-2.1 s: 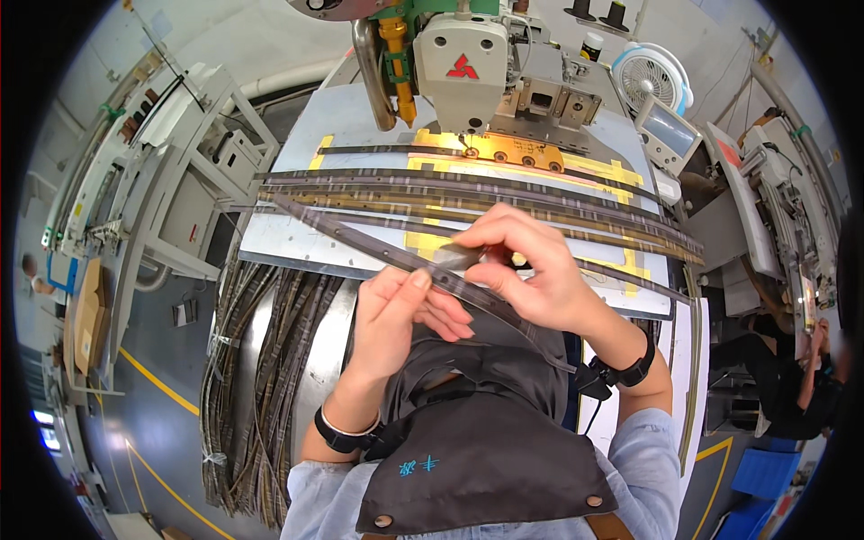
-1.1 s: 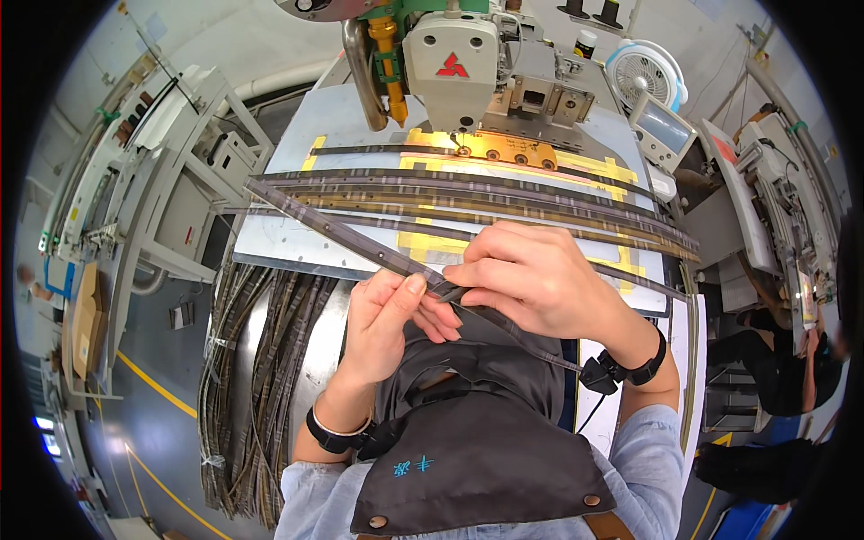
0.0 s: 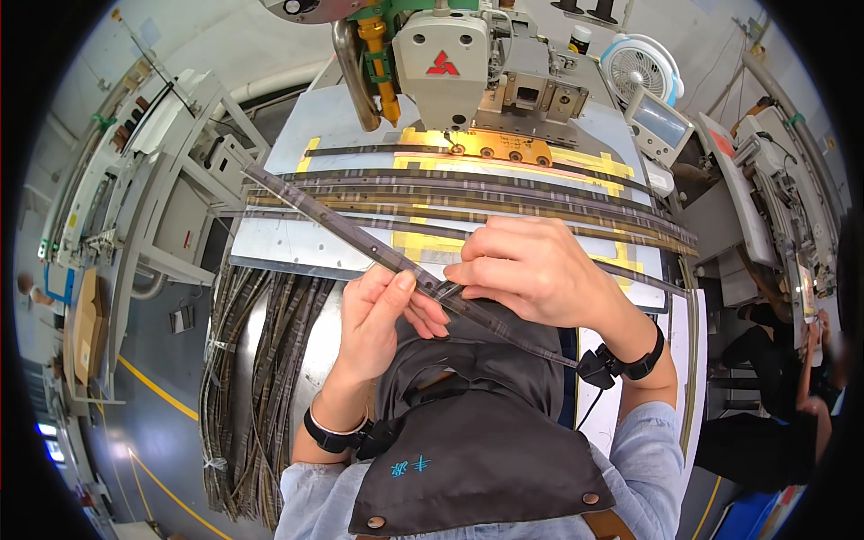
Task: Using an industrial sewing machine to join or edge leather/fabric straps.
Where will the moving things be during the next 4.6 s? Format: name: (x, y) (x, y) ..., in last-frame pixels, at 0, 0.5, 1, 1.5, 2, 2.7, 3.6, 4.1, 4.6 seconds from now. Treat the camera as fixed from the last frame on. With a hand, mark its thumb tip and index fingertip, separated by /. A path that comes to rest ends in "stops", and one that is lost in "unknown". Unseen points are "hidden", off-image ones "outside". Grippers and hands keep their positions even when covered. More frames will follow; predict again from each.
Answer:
small black thread snips: (454, 286) (489, 277) (482, 277) (482, 274) (471, 271) (477, 274) (487, 254) (473, 264) (472, 252)
left hand: (401, 271)/(427, 281) (400, 266)/(427, 281) (423, 279)/(431, 278) (426, 271)/(439, 290) (429, 278)/(444, 287) (420, 272)/(436, 293) (432, 285)/(435, 268) (412, 279)/(410, 285) (404, 277)/(404, 277)
right hand: (471, 298)/(467, 275) (458, 295)/(454, 271) (452, 303)/(455, 280) (458, 303)/(459, 283) (460, 286)/(457, 265) (449, 289)/(448, 281) (452, 280)/(449, 276) (438, 297)/(435, 283) (437, 284)/(433, 271)

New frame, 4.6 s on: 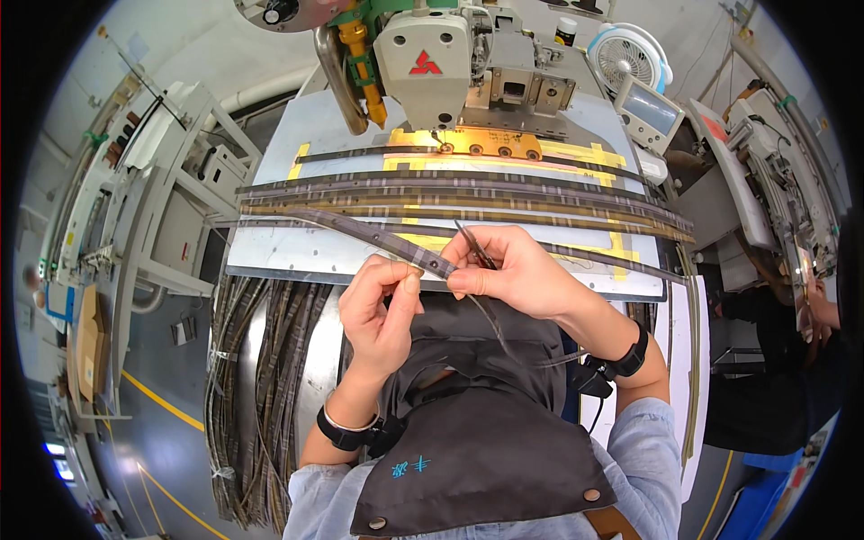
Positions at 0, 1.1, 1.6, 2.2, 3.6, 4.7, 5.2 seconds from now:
dark plaid strap with holes: (424, 259) (426, 263) (430, 261) (428, 264) (424, 259) (429, 262) (361, 268)
small black thread snips: (478, 250) (482, 257) (473, 265) (484, 272) (525, 212) hidden hidden
left hand: (412, 278)/(412, 278) (429, 276)/(428, 265) (430, 267)/(432, 278) (423, 269)/(420, 277) (418, 252)/(438, 280) (389, 239)/(408, 271) (273, 242)/(298, 253)
right hand: (445, 283)/(440, 270) (451, 287)/(451, 279) (448, 288)/(455, 271) (450, 290)/(457, 275) (474, 233)/(472, 233) (467, 265)/(466, 280) (452, 301)/(459, 307)

